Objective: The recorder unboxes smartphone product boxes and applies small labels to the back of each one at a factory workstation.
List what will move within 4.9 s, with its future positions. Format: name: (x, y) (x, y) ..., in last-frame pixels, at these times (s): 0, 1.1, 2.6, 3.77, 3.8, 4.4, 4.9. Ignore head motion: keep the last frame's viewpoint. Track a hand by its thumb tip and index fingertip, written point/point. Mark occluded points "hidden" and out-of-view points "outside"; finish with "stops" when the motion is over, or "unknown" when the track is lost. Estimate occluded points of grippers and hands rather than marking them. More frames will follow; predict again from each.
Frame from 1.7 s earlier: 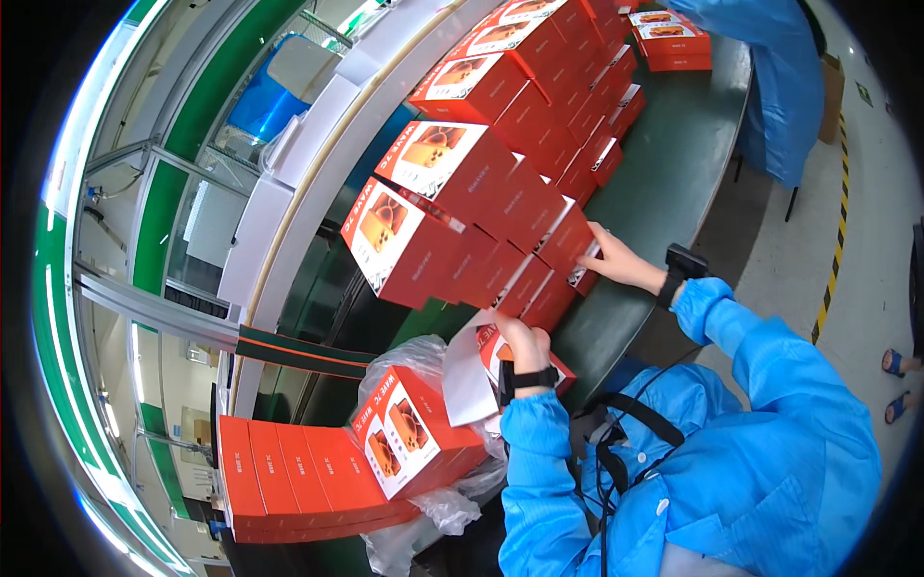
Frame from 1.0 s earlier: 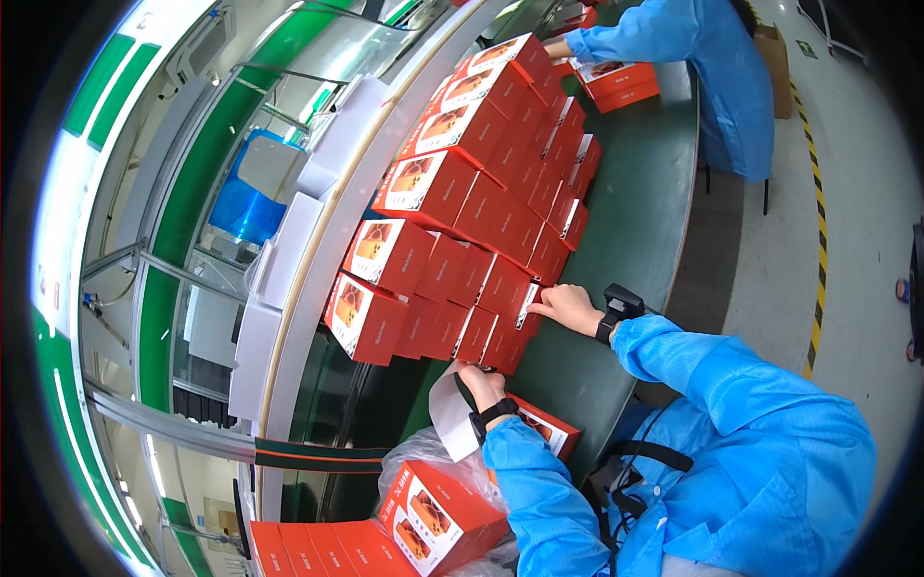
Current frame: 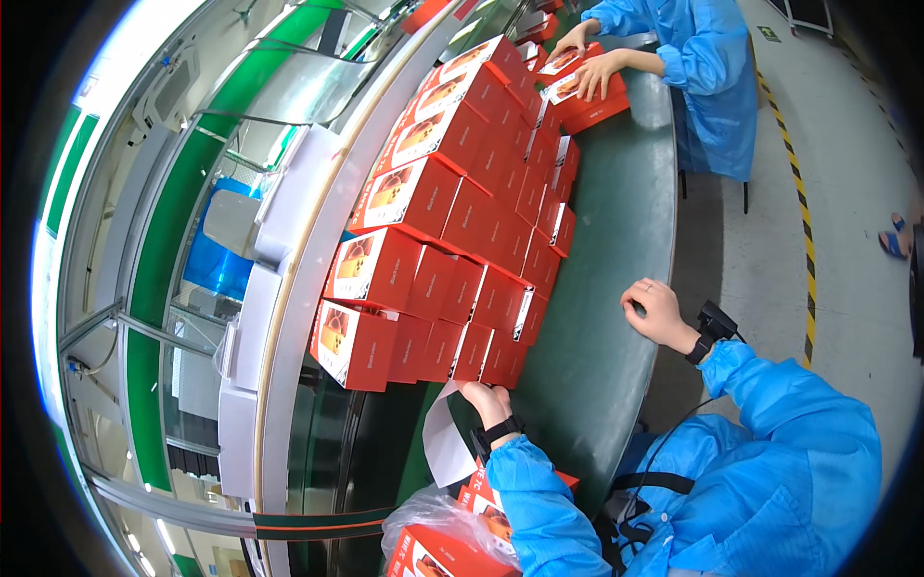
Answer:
white label backing sheet: (445, 439) (537, 570) (534, 562) outside outside outside outside
stack of red phone boxes: (422, 317) (423, 359) stops
pair of red Wave 7C phone boxes: (491, 502) (501, 507) (582, 326) stops
pair of red Wave 7C phone boxes: (430, 558) (430, 558) (430, 558) (430, 558) (430, 558) (430, 558) (487, 533)
clear plastic bag of phone boxes: (445, 534) (445, 534) (445, 534) (445, 534) (445, 534) (445, 534) (529, 514)
left hand: (450, 365)/(456, 351) (539, 573)/(534, 552) outside outside outside outside outside
right hand: (628, 305)/(628, 304) (544, 516)/(519, 503) (569, 551)/(552, 539) outside (549, 576)/(546, 574) (533, 538)/(501, 519) (589, 458)/(565, 459)

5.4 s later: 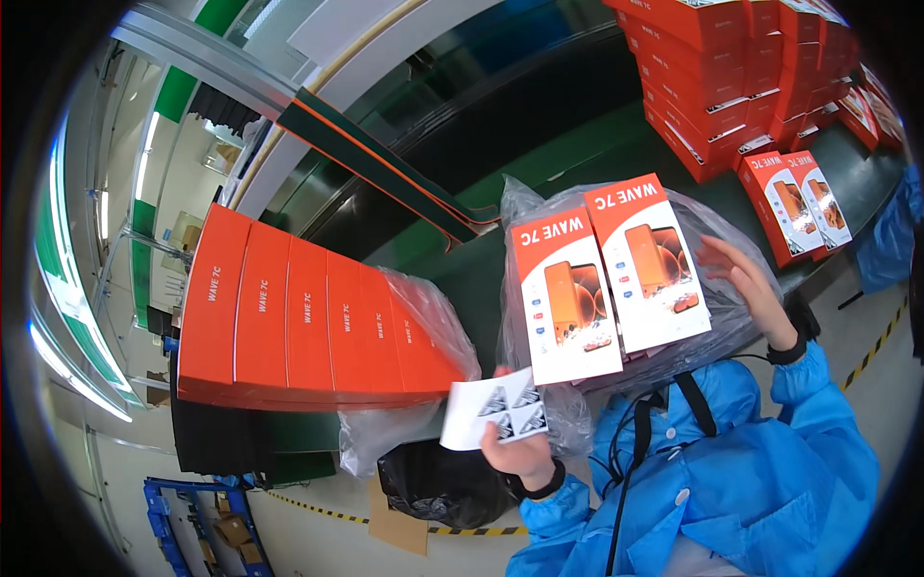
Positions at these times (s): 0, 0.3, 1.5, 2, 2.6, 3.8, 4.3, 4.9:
white label backing sheet: (494, 410) (515, 403) (520, 419) (482, 451) (462, 421) (478, 426) (493, 412) (536, 445)
small black triangular label: hidden (549, 385) (582, 425) (569, 436) (555, 435) hidden hidden (561, 375)
small black triangular label: hidden (514, 393) (554, 464) hidden hidden (567, 450) (549, 450) (596, 442)
left hand: (491, 420)/(492, 375) (510, 416)/(508, 363) (581, 448)/(539, 418) (577, 438)/(543, 424) (537, 431)/(520, 424) (523, 451)/(488, 436) (554, 454)/(538, 442) (610, 434)/(575, 414)
right hand: (721, 279)/(707, 248) (686, 279)/(663, 228) (609, 424)/(610, 408) (606, 422)/(584, 416) (582, 428)/(582, 414) (563, 409)/(581, 378) (575, 449)/(559, 431) (615, 432)/(612, 418)

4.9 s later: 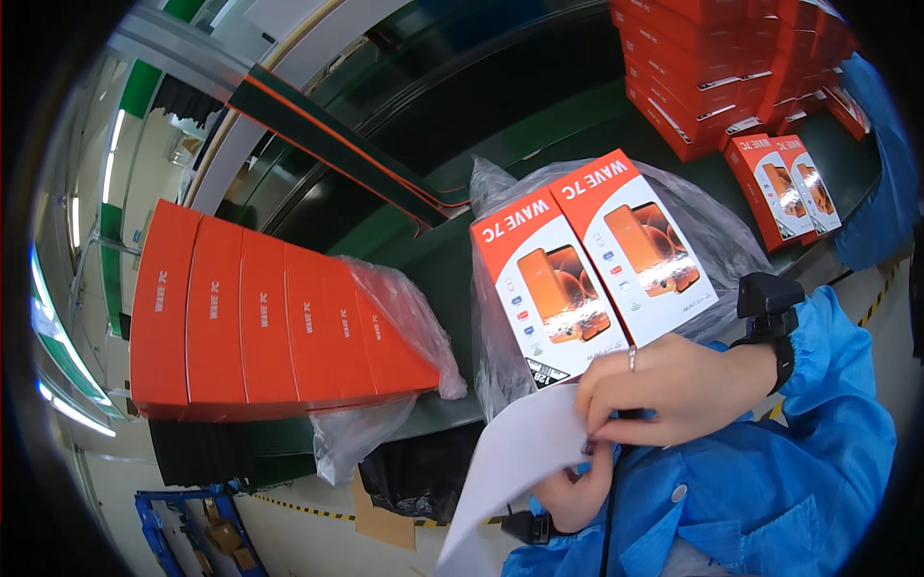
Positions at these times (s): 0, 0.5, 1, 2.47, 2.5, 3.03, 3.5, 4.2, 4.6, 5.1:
white label backing sheet: (520, 450) (487, 452) (485, 450) (491, 394) (489, 393) (640, 344) (722, 231) (590, 374) (517, 399) (482, 373)
pair of red Wave 7C phone boxes: (593, 264) (593, 264) (593, 264) (582, 267) (581, 267) (742, 202) (803, 183) stops
small black triangular label: (588, 447) (643, 337) (638, 342) (630, 331) (630, 333) (791, 295) (832, 227) (840, 225) stops
small black triangular label: hidden (533, 440) (529, 439) (501, 361) (499, 360) (691, 330) (682, 350) (659, 393) (631, 374) (620, 354)
left hand: (597, 432)/(559, 413) (519, 468)/(453, 460) (516, 466)/(446, 458) (490, 392)/(491, 351) (489, 390)/(491, 350) (686, 355)/(678, 322) (787, 245)/(784, 235) (644, 403)/(607, 376) (615, 383)/(599, 368) (580, 366)/(567, 357)
right hand: (608, 435)/(603, 420) (653, 326)/(657, 322) (652, 327)/(658, 326) (646, 352)/(625, 306) (653, 341)/(640, 286) (834, 258)/(824, 208) (843, 204)/(848, 190) (688, 391)/(711, 360) (649, 374)/(650, 357) (638, 354)/(641, 339)

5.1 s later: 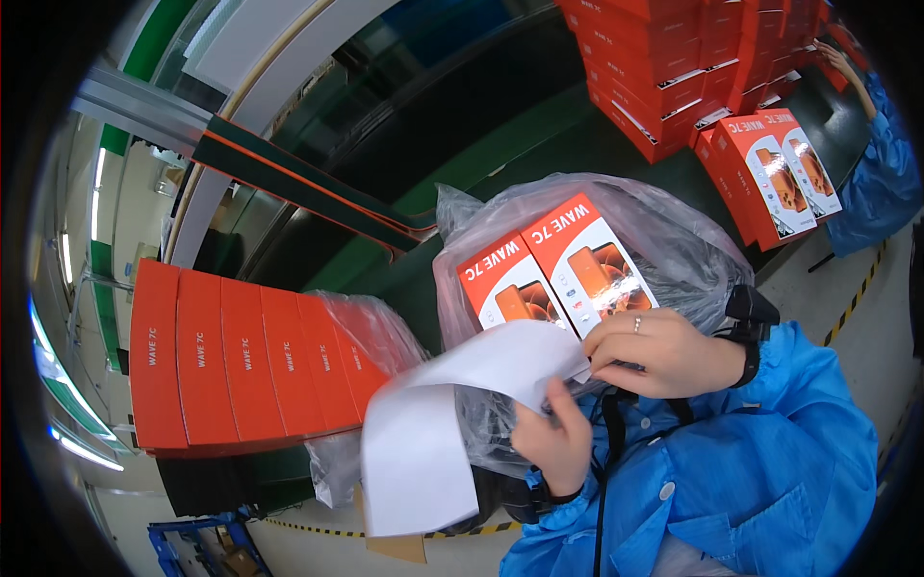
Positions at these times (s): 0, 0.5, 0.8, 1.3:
white label backing sheet: (455, 397) (474, 408) (470, 404) (492, 406)
small black triangular label: (586, 372) (605, 356) (605, 355) hidden
left hand: (550, 384)/(537, 376) (506, 406)/(496, 397) (504, 406)/(490, 393) (533, 411)/(524, 400)
right hand: (605, 371)/(606, 356) (612, 347)/(616, 340) (615, 344)/(621, 339) (595, 374)/(598, 352)

